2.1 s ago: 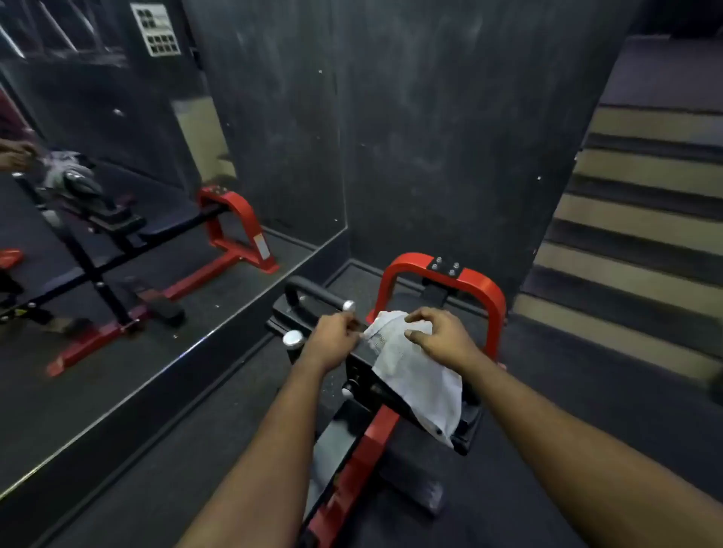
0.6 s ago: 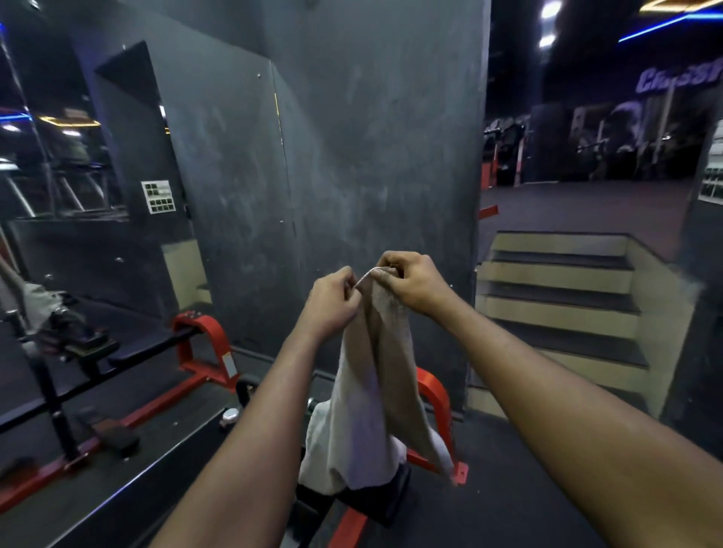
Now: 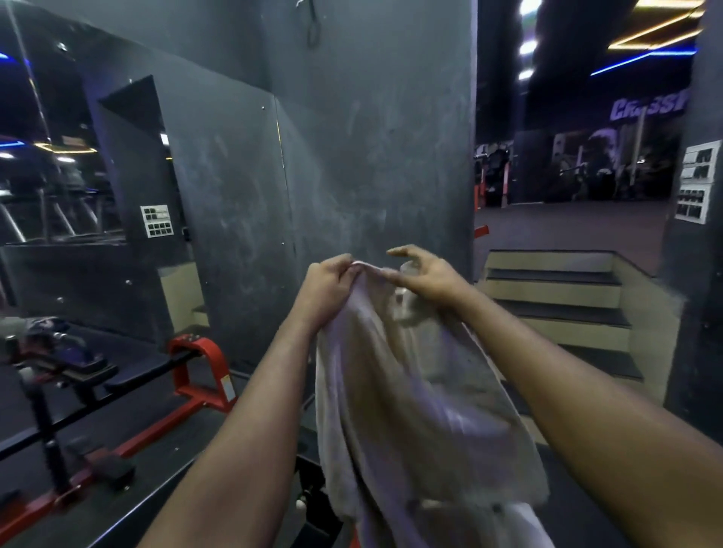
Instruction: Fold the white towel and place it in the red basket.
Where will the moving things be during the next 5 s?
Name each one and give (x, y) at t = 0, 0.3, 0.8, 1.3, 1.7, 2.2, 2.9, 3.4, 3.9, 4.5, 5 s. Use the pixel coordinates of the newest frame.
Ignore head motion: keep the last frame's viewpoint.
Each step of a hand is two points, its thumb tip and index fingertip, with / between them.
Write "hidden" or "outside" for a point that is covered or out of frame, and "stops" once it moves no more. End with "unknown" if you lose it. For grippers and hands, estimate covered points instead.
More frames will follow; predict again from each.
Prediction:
white towel: (418, 412) (393, 410) (368, 419) (391, 422) (387, 426) (379, 434) (417, 410) (376, 475) (360, 449) (357, 470) (325, 393)
left hand: (355, 265)/(348, 281) (349, 306)/(349, 310) (360, 300)/(350, 314) (333, 318)/(328, 329) (345, 337)/(339, 342) (356, 313)/(348, 317) (334, 339)/(309, 348) (361, 335)/(352, 321) (346, 335)/(346, 318) (339, 330)/(351, 319) (257, 266)/(270, 255)
right hand: (384, 272)/(389, 264) (386, 258)/(392, 260) (371, 316)/(376, 308) (406, 290)/(401, 267) (402, 271)/(405, 274) (384, 304)/(388, 308) (464, 297)/(460, 300) (390, 345)/(389, 344) (351, 345)/(360, 345) (364, 388)/(363, 383) (430, 423)/(432, 421)

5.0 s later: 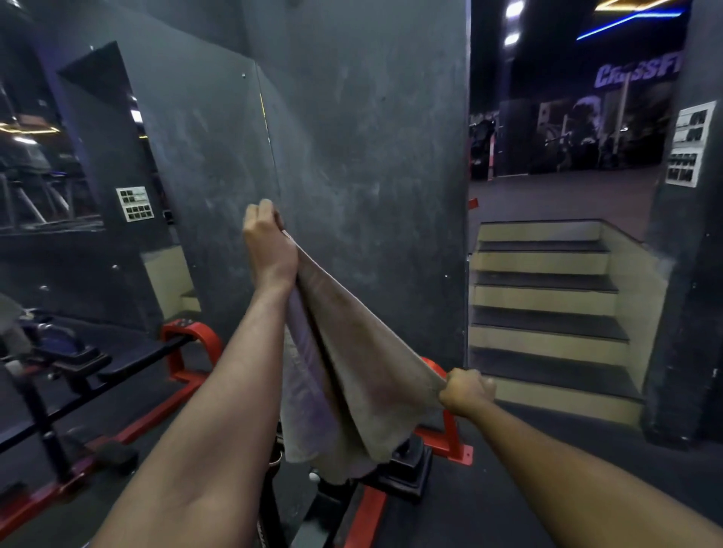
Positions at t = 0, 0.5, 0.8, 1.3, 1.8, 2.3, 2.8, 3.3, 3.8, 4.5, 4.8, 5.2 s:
white towel: (345, 367) (380, 412) (372, 429) (379, 444) (370, 409) (380, 452) (364, 429) (400, 399) (372, 388) (373, 396) (373, 366) (411, 347)
left hand: (268, 239)/(281, 226) (242, 320)/(255, 311) (251, 327)/(261, 326) (272, 340)/(283, 340) (254, 334)/(252, 333) (351, 325)/(354, 327) (332, 328)/(342, 314) (344, 392)/(345, 386) (345, 309)/(327, 300) (359, 352)/(361, 336) (355, 335)/(354, 330) (329, 376)/(333, 375)
right hand: (448, 391)/(449, 389) (490, 315)/(507, 306) (501, 340)/(500, 346) (479, 340)/(475, 342) (463, 315)/(472, 318) (358, 321)/(364, 334) (355, 330)/(358, 331) (407, 299)/(399, 292) (452, 312)/(446, 309) (397, 266)/(395, 266) (409, 281)/(413, 279) (501, 241)/(500, 238)

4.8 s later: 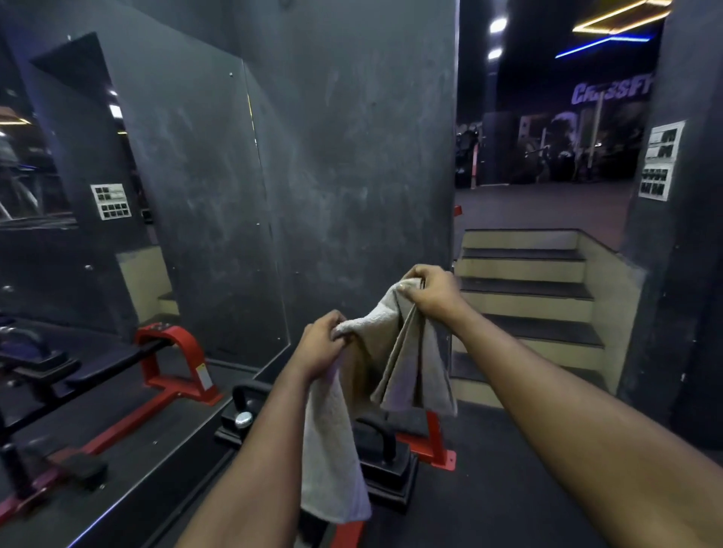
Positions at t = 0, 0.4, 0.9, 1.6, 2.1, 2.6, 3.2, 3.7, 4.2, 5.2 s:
white towel: (364, 373) (402, 354) (389, 354) (385, 393) (397, 393) (422, 356) (592, 415) outside hidden hidden
left hand: (345, 341)/(345, 336) (317, 384)/(321, 382) (273, 317)/(261, 308) (369, 308)/(360, 299) (372, 368)/(374, 347) (383, 314)/(377, 304) (538, 327)/(524, 322) outside unknown
right hand: (400, 286)/(405, 285) (493, 248)/(492, 245) (508, 318)/(506, 315) (376, 325)/(376, 316) (413, 320)/(396, 308) (491, 315)/(495, 299) (719, 371)/(716, 367) unknown

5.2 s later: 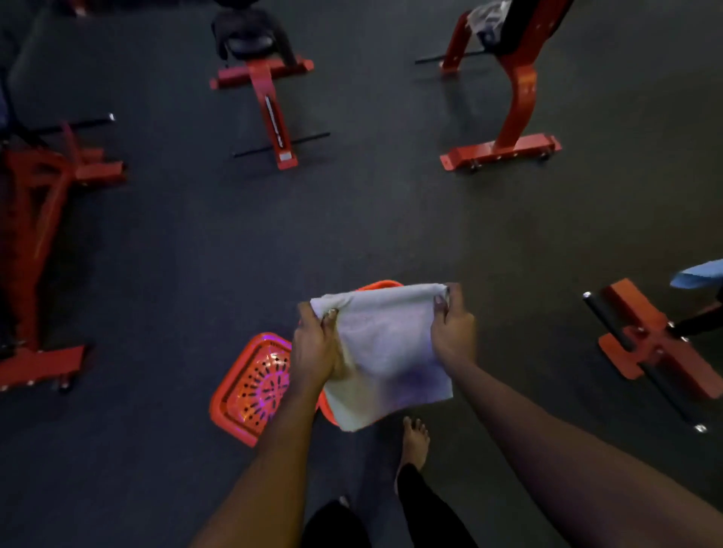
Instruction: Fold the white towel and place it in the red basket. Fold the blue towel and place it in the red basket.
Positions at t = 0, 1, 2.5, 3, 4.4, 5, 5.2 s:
white towel: (384, 353) (359, 330) hidden hidden hidden hidden hidden
blue towel: (700, 275) (700, 275) (700, 275) (700, 275) outside outside outside
left hand: (330, 310)/(318, 313) (336, 304)/(336, 305) outside outside outside outside outside
right hand: (440, 297)/(443, 289) (396, 297)/(392, 296) outside outside outside outside outside

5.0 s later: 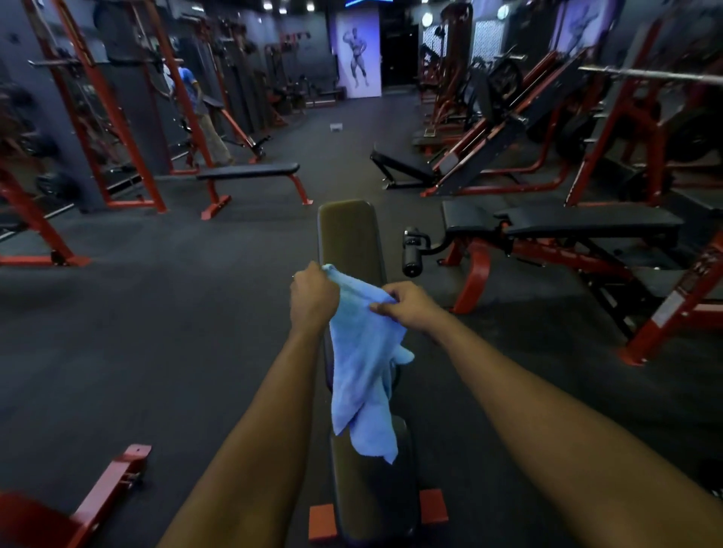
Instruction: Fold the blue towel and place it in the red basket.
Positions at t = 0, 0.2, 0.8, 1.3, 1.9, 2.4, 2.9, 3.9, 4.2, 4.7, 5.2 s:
blue towel: (366, 356) (366, 368) (409, 400) (411, 372) (402, 355) (385, 370) (378, 361) (368, 342) (376, 339) (388, 362) (399, 352)
left hand: (321, 277)/(323, 279) (335, 279)/(334, 266) (385, 299)/(383, 288) (398, 301)/(397, 301) (394, 253)/(386, 258) (390, 261)/(390, 257) (380, 225)/(371, 241) (374, 217)/(366, 233) (354, 205)/(355, 223) (394, 264)/(386, 275) (387, 259)/(379, 269)
right hand: (371, 309)/(384, 315) (368, 280)/(382, 285) (396, 252)/(395, 258) (409, 221)/(419, 229) (407, 280)/(418, 276) (396, 257)/(404, 236) (388, 269)/(390, 266) (390, 309)/(399, 296) (391, 310)/(402, 312) (395, 262)/(402, 265) (417, 256)/(420, 262)

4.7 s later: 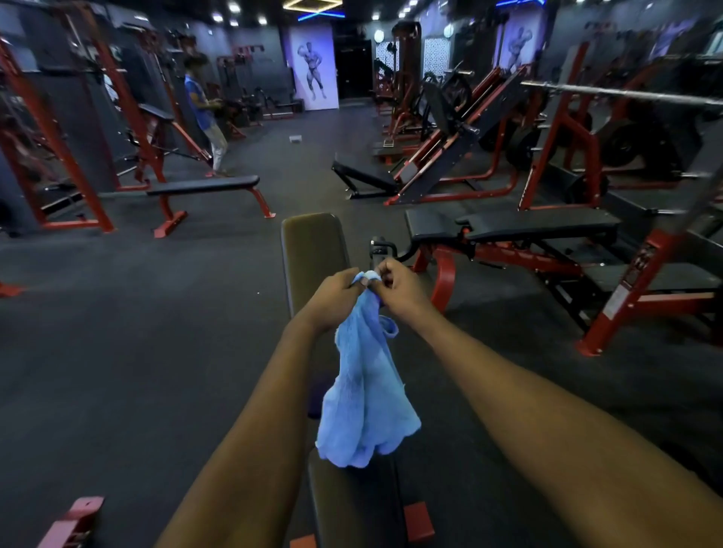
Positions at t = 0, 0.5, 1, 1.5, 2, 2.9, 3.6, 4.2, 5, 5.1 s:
blue towel: (365, 384) (376, 371) (368, 370) (377, 380) (374, 388) (363, 380) (392, 391) (365, 376) (329, 383) (331, 388)
left hand: (365, 281)/(357, 293) (357, 276)/(350, 288) (340, 261)/(344, 264) (352, 290)/(355, 296) (376, 305)/(376, 316) (320, 285)/(321, 285) (370, 276)/(360, 295) (350, 254)/(345, 262) (204, 266)/(205, 267) (199, 267)/(201, 270)
right hand: (367, 279)/(373, 282) (388, 271)/(392, 277) (375, 333)/(387, 334) (372, 296)/(383, 298) (379, 290)/(382, 295) (405, 310)/(405, 307) (366, 287)/(378, 298) (354, 320)/(359, 318) (420, 324)/(427, 335) (422, 319)/(430, 335)

